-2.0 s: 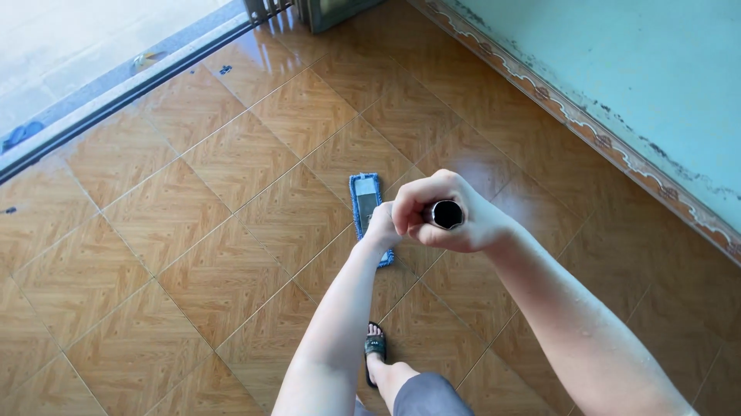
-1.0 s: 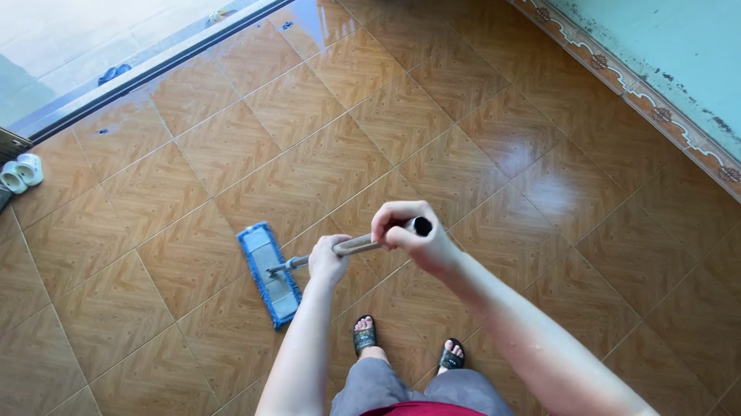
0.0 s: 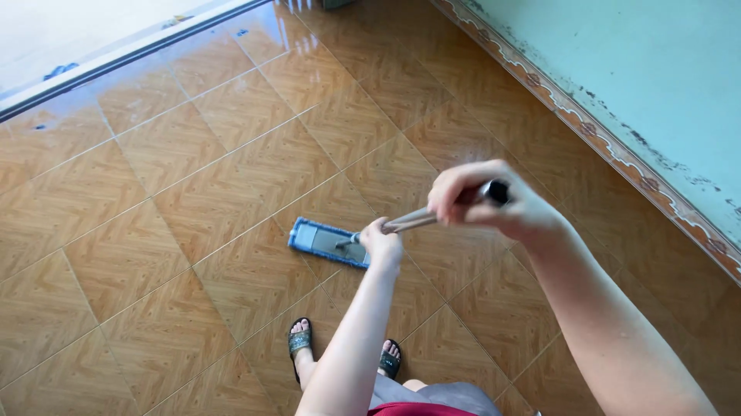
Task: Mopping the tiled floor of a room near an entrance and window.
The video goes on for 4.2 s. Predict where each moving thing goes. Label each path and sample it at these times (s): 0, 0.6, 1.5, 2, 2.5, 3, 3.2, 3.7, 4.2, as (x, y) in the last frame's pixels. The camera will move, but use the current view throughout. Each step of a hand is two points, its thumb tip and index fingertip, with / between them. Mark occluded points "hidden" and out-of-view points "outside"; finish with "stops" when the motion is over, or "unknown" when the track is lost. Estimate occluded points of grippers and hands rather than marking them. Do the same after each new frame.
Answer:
flat mop with blue pad and metal handle: (376, 232) (392, 218) (395, 226) (379, 206) (383, 196) (391, 226) (393, 221) (392, 171) (384, 110)
left hand: (394, 230)/(392, 228) (388, 196)/(391, 202) (390, 206)/(386, 209) (391, 197)/(388, 201) (385, 192)/(384, 196) (392, 212)/(388, 216) (393, 209)/(388, 212) (407, 179)/(401, 181) (401, 135)/(395, 136)
right hand: (449, 237)/(446, 235) (470, 199)/(487, 216) (442, 187)/(457, 205) (395, 204)/(420, 217) (407, 195)/(426, 209) (442, 163)/(464, 180) (443, 178)/(462, 191) (426, 131)/(446, 142) (408, 40)/(426, 46)

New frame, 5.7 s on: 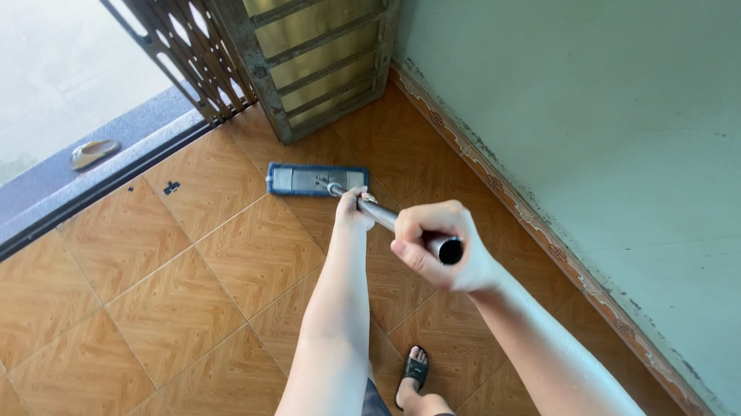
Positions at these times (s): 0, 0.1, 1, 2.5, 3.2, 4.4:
flat mop with blue pad and metal handle: (359, 202) (357, 223) (267, 182) (602, 253) (620, 227) (508, 124)
left hand: (366, 188)/(362, 192) (360, 204)/(359, 208) (298, 171)/(299, 172) (591, 269)/(609, 226) (588, 242)/(603, 235) (479, 156)/(484, 151)
right hand: (401, 247)/(424, 258) (403, 247)/(422, 262) (266, 194)/(269, 212) (720, 289)/(727, 322) outside (612, 148)/(600, 172)

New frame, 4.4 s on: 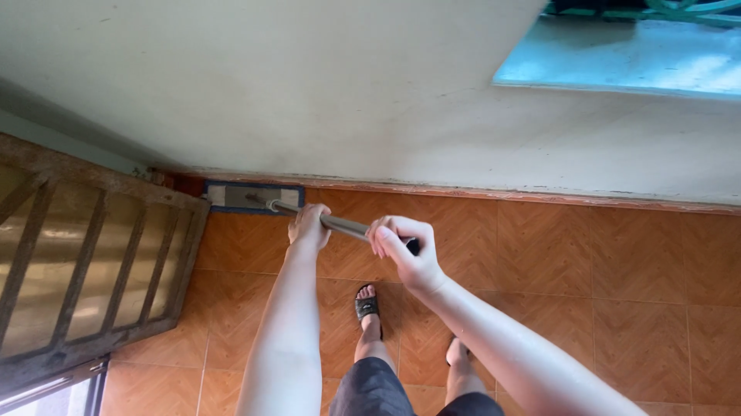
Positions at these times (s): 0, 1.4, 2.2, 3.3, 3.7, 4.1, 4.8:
flat mop with blue pad and metal handle: (313, 216) (506, 231) (293, 196) (578, 223) (628, 236) (559, 225) (324, 216)
left hand: (328, 221)/(327, 213) (548, 243)/(542, 245) (326, 235)/(297, 212) (654, 246)/(657, 207) (723, 254)/(705, 256) (628, 236)/(614, 242) (347, 222)/(342, 220)
right hand: (380, 230)/(391, 254) outside (316, 196)/(325, 212) outside outside outside (394, 228)/(411, 242)

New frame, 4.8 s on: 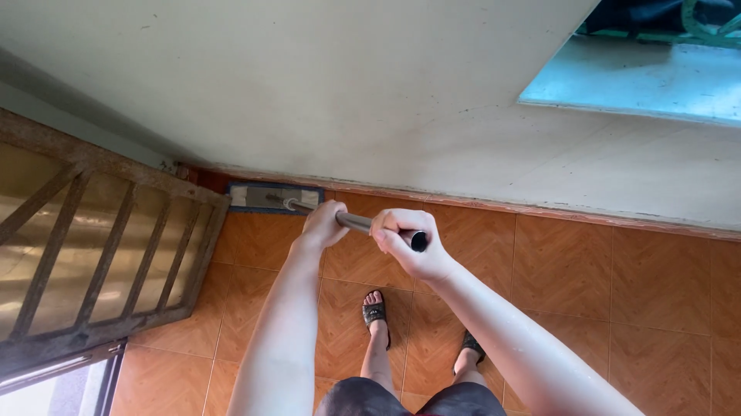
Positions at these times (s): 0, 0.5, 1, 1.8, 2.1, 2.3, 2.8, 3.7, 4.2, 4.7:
flat mop with blue pad and metal handle: (330, 215) (431, 218) (651, 182) outside stops
left hand: (349, 222)/(344, 220) (451, 223)/(446, 221) (639, 202)/(617, 177) outside outside outside outside outside outside outside
right hand: (380, 230)/(396, 244) (524, 198)/(547, 223) outside outside outside outside outside outside outside outside

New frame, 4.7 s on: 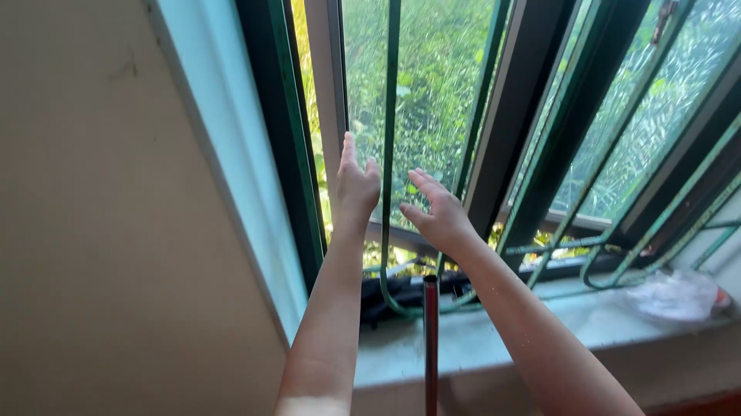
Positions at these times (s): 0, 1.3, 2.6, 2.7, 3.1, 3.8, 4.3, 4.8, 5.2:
flat mop with blue pad and metal handle: (431, 352) outside outside outside outside outside outside outside outside
left hand: (370, 159)/(345, 133) outside outside outside outside outside outside outside outside
right hand: (402, 209)/(413, 171) outside outside outside outside outside outside outside outside

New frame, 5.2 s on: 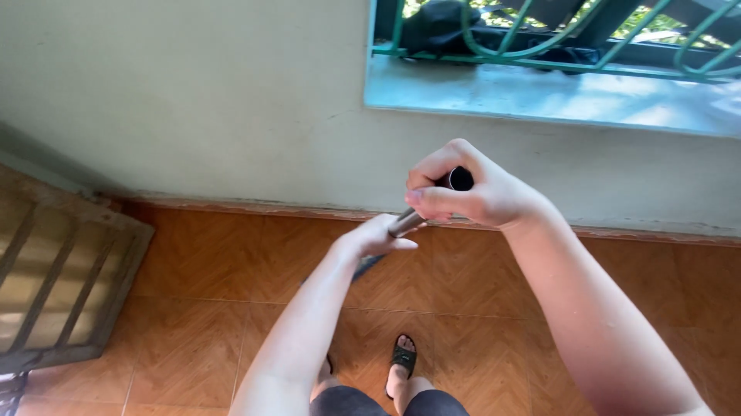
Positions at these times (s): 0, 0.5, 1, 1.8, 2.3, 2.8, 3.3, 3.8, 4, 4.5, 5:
flat mop with blue pad and metal handle: (391, 232) (420, 259) (233, 261) (170, 295) (322, 279) (319, 280) (121, 401) outside outside outside outside
left hand: (415, 248)/(421, 225) (453, 246)/(455, 236) (281, 253)/(286, 245) (223, 283)/(219, 270) (363, 256)/(362, 250) (357, 247)/(351, 236) (188, 331)/(185, 330) outside outside outside outside
right hand: (412, 201)/(438, 218) (401, 255)/(430, 246) (200, 268)/(232, 257) (191, 317)/(211, 314) (287, 289)/(321, 282) (267, 299)/(292, 291) outside outside outside outside outside

